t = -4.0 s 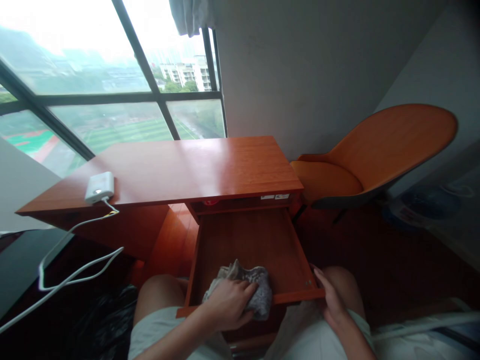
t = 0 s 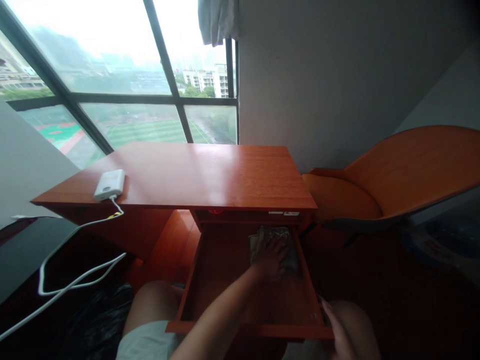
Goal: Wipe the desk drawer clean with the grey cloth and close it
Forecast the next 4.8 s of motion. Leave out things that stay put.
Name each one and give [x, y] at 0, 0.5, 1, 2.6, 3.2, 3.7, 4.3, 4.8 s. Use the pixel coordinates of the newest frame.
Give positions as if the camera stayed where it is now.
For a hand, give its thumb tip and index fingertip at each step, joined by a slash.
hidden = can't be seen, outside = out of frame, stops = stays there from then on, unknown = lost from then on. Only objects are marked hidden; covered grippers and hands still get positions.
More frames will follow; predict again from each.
grey patterned cloth: [273, 248] [230, 237] [226, 266] [314, 271] [310, 269] [307, 257] [325, 304] [306, 263]
left hand: [289, 270]/[291, 247] [234, 245]/[237, 227] [241, 290]/[245, 268] [245, 325]/[245, 338] [246, 330]/[247, 343] [244, 333]/[243, 346] [244, 330]/[244, 344] [246, 333]/[248, 344]

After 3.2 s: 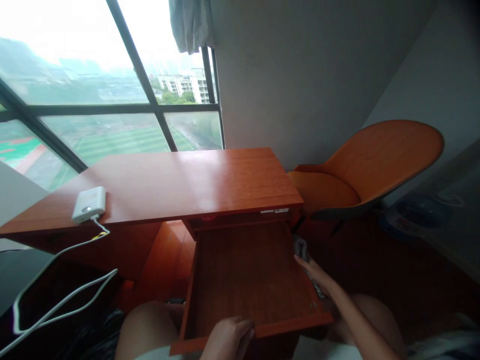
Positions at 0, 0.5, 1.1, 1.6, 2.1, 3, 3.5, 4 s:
grey patterned cloth: [305, 260] [301, 249] [321, 290] [301, 255] [305, 263] [301, 254] [307, 265] [313, 278]
left hand: [251, 328]/[254, 341] [250, 332]/[251, 345] [250, 329]/[251, 342] [252, 331]/[255, 341] [252, 331]/[255, 340] [249, 327]/[251, 339] [249, 322]/[251, 333] [255, 324]/[254, 331]
right hand: [297, 255]/[295, 247] [291, 241]/[288, 233] [316, 277]/[304, 281] [295, 244]/[293, 237] [299, 249]/[296, 245] [295, 240]/[294, 234] unknown

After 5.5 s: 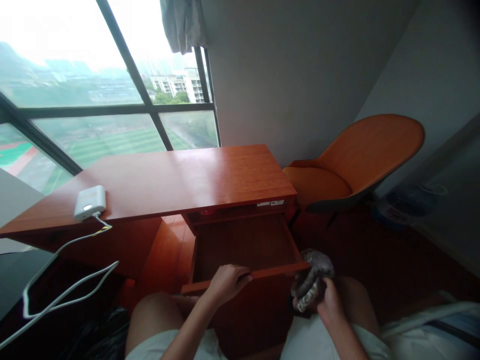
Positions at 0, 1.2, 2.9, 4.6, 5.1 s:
grey patterned cloth: hidden [293, 265] [222, 282] hidden [251, 276]
left hand: [250, 276]/[248, 282] [249, 261]/[247, 267] [238, 258]/[232, 269] unknown

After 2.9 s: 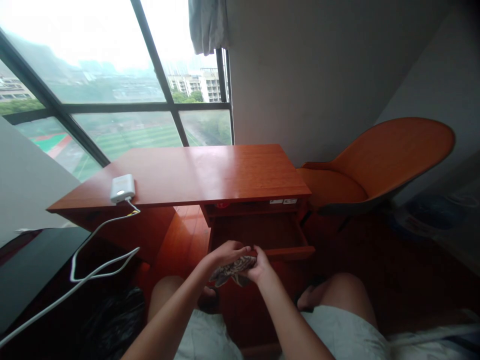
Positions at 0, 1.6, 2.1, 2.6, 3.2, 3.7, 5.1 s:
grey patterned cloth: [235, 269] hidden [262, 267] [244, 271] [255, 267] hidden hidden
wooden desk drawer: [258, 237] [258, 237] [258, 238] [259, 238] [259, 240] [259, 240] [260, 261]
right hand: [256, 243]/[240, 251] [287, 265]/[287, 274] [278, 253]/[277, 259] [278, 254]/[277, 258] [281, 255]/[278, 260] [282, 255]/[279, 260] [294, 301]/[289, 299]

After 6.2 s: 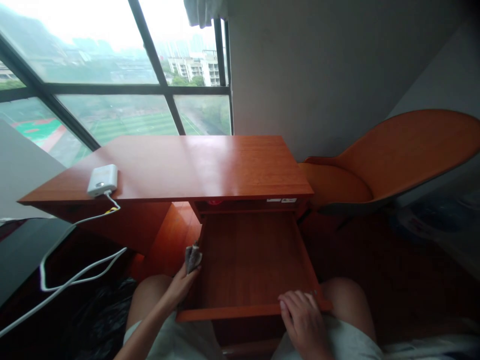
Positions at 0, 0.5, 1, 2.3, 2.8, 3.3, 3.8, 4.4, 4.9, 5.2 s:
grey patterned cloth: [193, 260] [198, 228] [178, 290] [185, 274] [196, 271] [257, 262] [248, 290] [236, 301] stops
wooden desk drawer: [252, 264] [249, 265] [253, 265] [253, 246] [252, 240] [252, 238] [251, 236] [247, 227] [246, 222] [245, 217]
left hand: [200, 265]/[200, 254] [207, 231]/[207, 227] [181, 287]/[187, 276] [189, 277]/[189, 276] [213, 267]/[206, 266] [269, 261]/[263, 254] [244, 295]/[242, 283] [229, 305]/[228, 296] stops
right hand: [286, 304]/[278, 303] [285, 303]/[279, 304] [284, 297]/[278, 297] [276, 255]/[274, 263] [273, 247]/[272, 253] [273, 247]/[270, 245] [275, 245]/[271, 239] [274, 233]/[269, 224] [266, 231]/[262, 228] [263, 226]/[261, 217]

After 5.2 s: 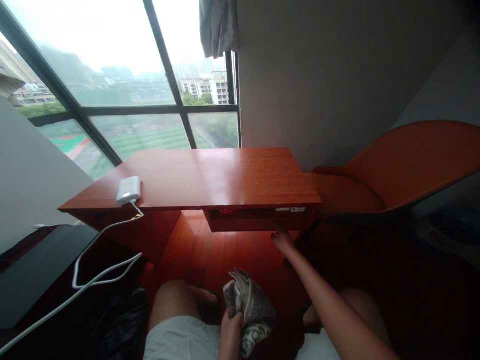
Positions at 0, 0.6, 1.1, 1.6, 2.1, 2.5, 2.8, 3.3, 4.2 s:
grey patterned cloth: [250, 309] [251, 292] [257, 295] [261, 288] [261, 275] [256, 260] [253, 261] [233, 279] [272, 281]
left hand: [245, 315]/[243, 304] [243, 291]/[247, 284] [245, 290]/[247, 288] [234, 278]/[232, 271] [248, 269]/[247, 261] [251, 257]/[250, 250] [250, 256]/[252, 249] [200, 271]/[204, 259] [278, 288]/[276, 266]
right hand: [273, 234]/[271, 226] [258, 311]/[259, 275] [272, 287]/[270, 279] [298, 283]/[297, 280] [300, 278]/[285, 268] [288, 282]/[273, 279] [279, 280]/[263, 276] [280, 273]/[270, 276] [280, 267]/[269, 266]

